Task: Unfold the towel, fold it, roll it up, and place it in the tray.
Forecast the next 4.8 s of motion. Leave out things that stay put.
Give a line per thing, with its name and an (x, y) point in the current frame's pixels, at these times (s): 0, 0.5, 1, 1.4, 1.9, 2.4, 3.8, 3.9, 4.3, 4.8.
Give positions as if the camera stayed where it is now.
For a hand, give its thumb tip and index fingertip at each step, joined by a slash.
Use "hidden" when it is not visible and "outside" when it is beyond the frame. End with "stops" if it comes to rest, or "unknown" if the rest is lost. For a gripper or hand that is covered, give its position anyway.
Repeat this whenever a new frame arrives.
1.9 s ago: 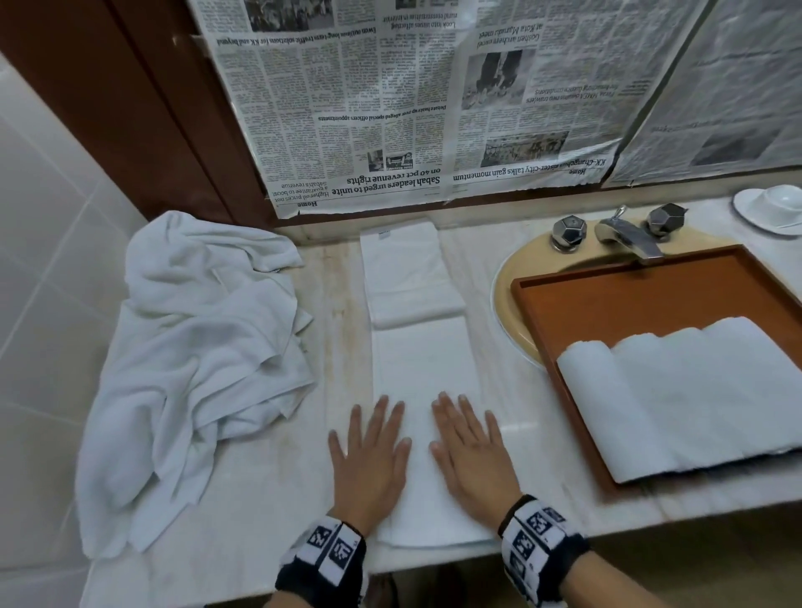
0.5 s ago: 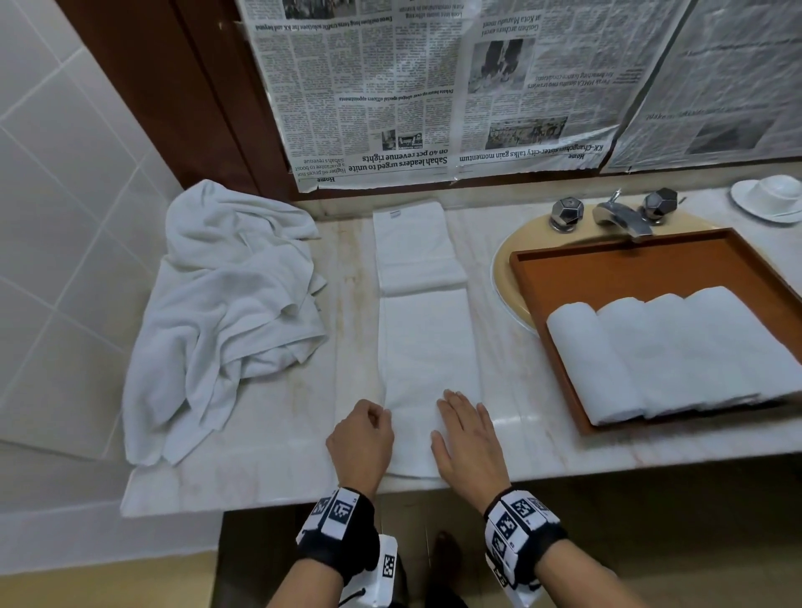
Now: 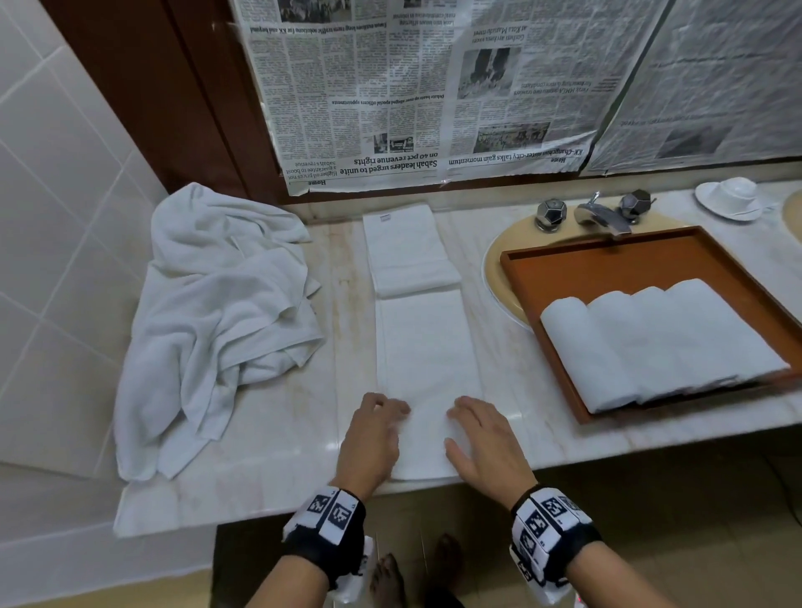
left hand: (393, 427)/(408, 411) (413, 491)/(414, 474) (406, 440)/(409, 425) (437, 473)/(422, 452) (408, 413)/(402, 413) (427, 436)/(413, 421) (409, 395)/(411, 393) (410, 398)/(408, 392) (443, 449)/(422, 423) (420, 410)/(409, 412)
right hand: (447, 442)/(448, 417) (479, 483)/(470, 472) (484, 443)/(477, 437) (481, 456)/(478, 446) (480, 407)/(481, 408) (477, 426)/(478, 424) (477, 395)/(470, 393) (470, 416)/(469, 396) (476, 427)/(473, 420) (471, 426)/(470, 409)

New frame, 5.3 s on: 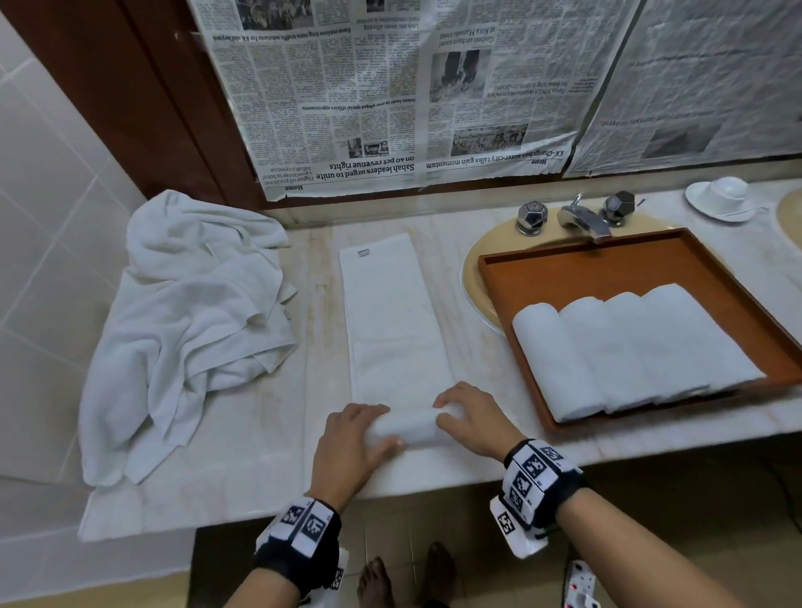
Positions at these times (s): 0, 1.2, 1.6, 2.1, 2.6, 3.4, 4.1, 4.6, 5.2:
white hand towel with a small label: (396, 351) (399, 360) (401, 363) (400, 362) (407, 378) (403, 380) (403, 387) (403, 387) (404, 395)
left hand: (402, 439)/(389, 411) (407, 423)/(390, 425) (408, 443)/(397, 404) (408, 421)/(392, 397) (404, 450)/(392, 410) (402, 441)/(394, 404) (396, 444)/(392, 405) (413, 437)/(397, 390) (407, 432)/(394, 392)
right hand: (436, 420)/(434, 407) (434, 424)/(432, 405) (423, 426)/(429, 407) (431, 430)/(424, 393) (426, 425)/(436, 405) (422, 426)/(429, 394) (433, 439)/(426, 393) (422, 423)/(430, 402) (408, 425)/(418, 412)

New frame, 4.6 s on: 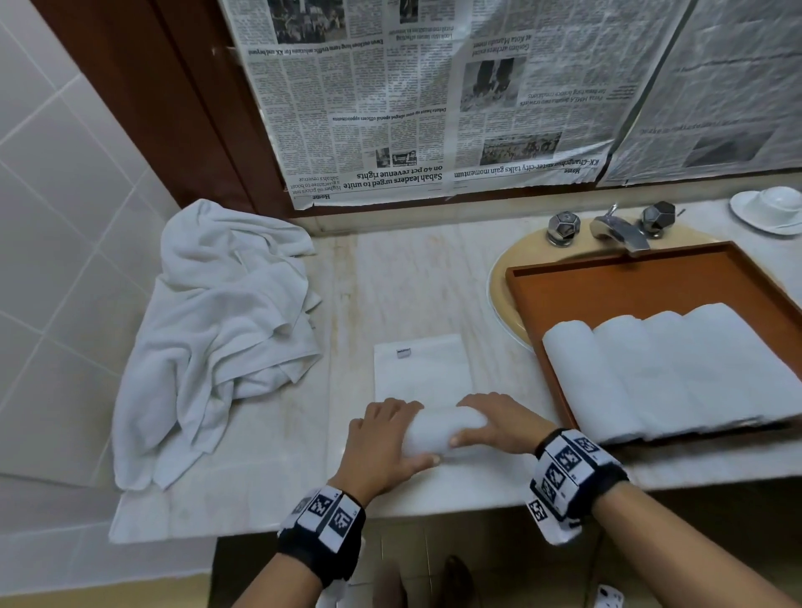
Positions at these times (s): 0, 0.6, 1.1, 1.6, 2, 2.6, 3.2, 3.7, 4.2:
white hand towel with a small label: (429, 404) (428, 412) (425, 411) (425, 419) (426, 433) (431, 420) (476, 420) (642, 405) outside
left hand: (438, 457)/(421, 406) (432, 452)/(419, 408) (435, 443)/(415, 398) (429, 432)/(414, 396) (426, 451)/(417, 410) (438, 441)/(411, 422) (462, 437)/(459, 393) (599, 405)/(604, 363) outside
right hand: (447, 443)/(456, 420) (434, 444)/(443, 430) (431, 441)/(437, 414) (435, 453)/(441, 403) (444, 463)/(449, 406) (446, 446)/(446, 395) (483, 450)/(488, 398) (636, 432)/(647, 397) outside

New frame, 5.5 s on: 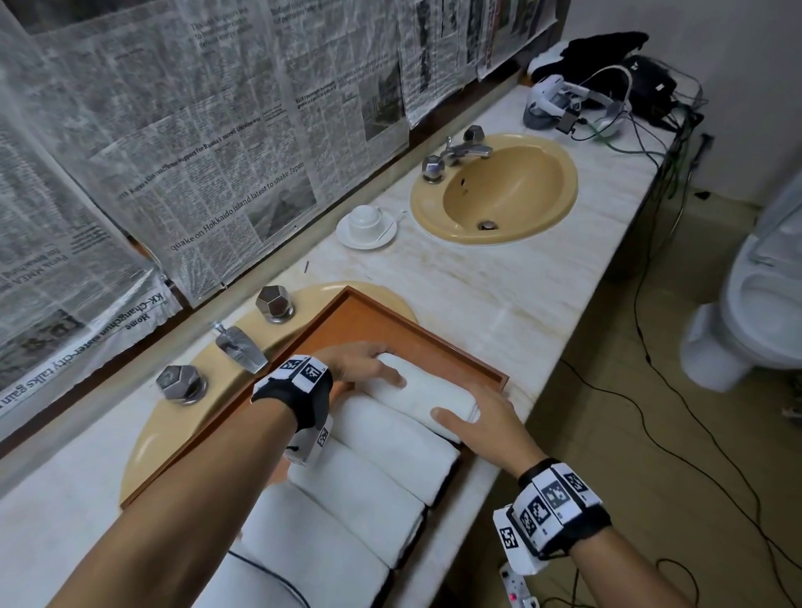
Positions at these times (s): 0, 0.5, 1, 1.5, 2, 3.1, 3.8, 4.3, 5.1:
left hand: (406, 385)/(396, 361) (412, 380)/(403, 365) (404, 381)/(394, 348) (390, 400)/(376, 359) (241, 582)/(231, 506) outside outside unknown
right hand: (435, 410)/(451, 387) (434, 410)/(457, 397) (434, 418)/(454, 395) (442, 434)/(458, 383) (287, 604)/(325, 490) outside outside outside outside

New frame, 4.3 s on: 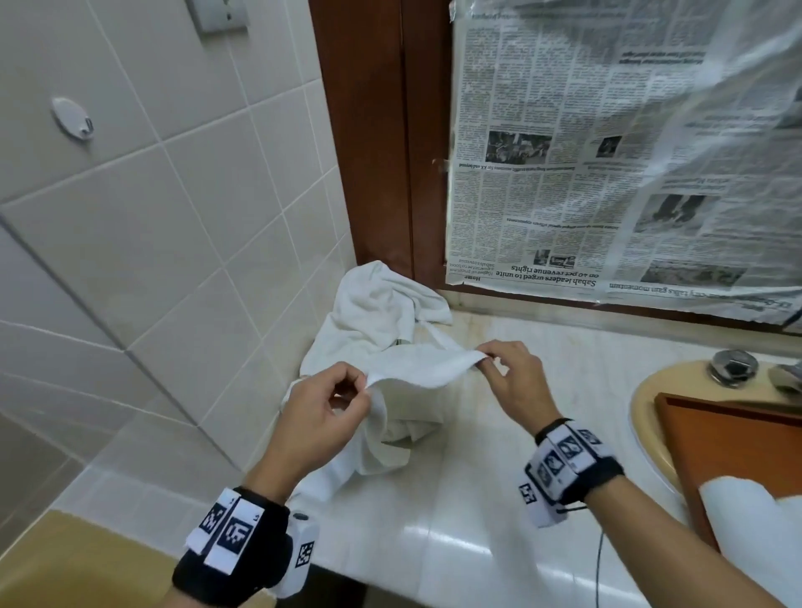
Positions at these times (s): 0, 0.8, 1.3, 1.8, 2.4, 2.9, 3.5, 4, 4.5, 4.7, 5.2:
plain white hand towel: (395, 401) (575, 538) outside outside (466, 571) (420, 543) outside outside outside outside outside
left hand: (369, 395)/(366, 397) (553, 414)/(553, 426) (627, 467)/(626, 478) (568, 477)/(554, 450) (406, 434)/(414, 435) (370, 487)/(367, 497) (485, 584)/(478, 604) (498, 526)/(489, 549) (416, 503)/(416, 512) (405, 489)/(412, 491) (404, 447)/(404, 448)
right hand: (480, 361)/(473, 358) (623, 490)/(646, 518) (649, 489)/(650, 478) (588, 476)/(581, 480) (553, 511)/(578, 544) (486, 488)/(477, 484) (609, 605)/outside outside outside (785, 606)/outside (769, 552)/(757, 553)

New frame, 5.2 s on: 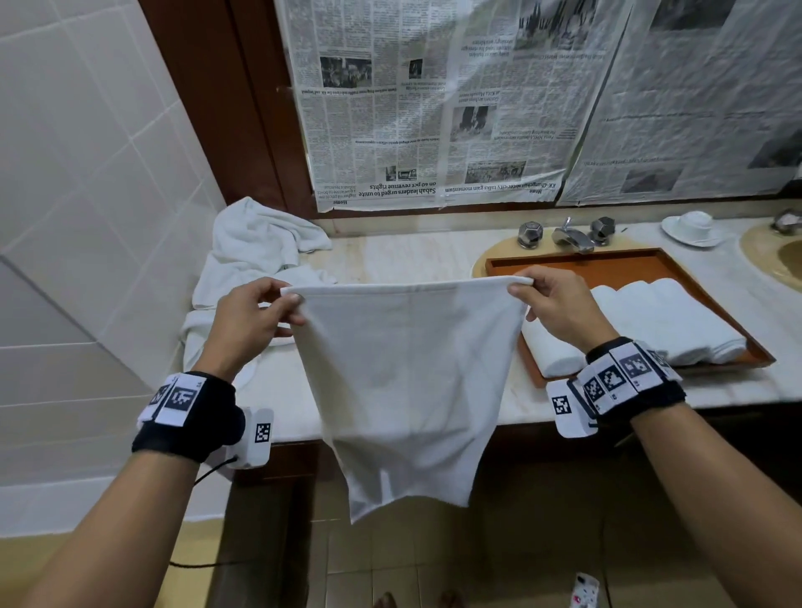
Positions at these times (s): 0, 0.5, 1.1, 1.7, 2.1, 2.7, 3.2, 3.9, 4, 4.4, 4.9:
plain white hand towel: (409, 386) (405, 374) (410, 325) (414, 331) (418, 366) (444, 387) (439, 382) (412, 333) (412, 334) (408, 321) (406, 311)
left hand: (294, 294)/(295, 297) (307, 290)/(307, 290) (319, 231)/(316, 233) (315, 232)/(311, 239) (314, 277)/(311, 281) (322, 296)/(321, 303) (313, 279)/(313, 286) (321, 232)/(319, 235) (325, 234)/(323, 236) (338, 240)/(337, 243) (343, 235)/(342, 237)
right hand: (514, 287)/(510, 290) (490, 268)/(492, 276) (484, 222)/(489, 234) (507, 223)/(508, 235) (532, 275)/(534, 286) (567, 286)/(568, 299) (564, 268)/(563, 281) (483, 224)/(486, 233) (478, 227)/(480, 235) (460, 232)/(462, 239) (450, 230)/(453, 237)

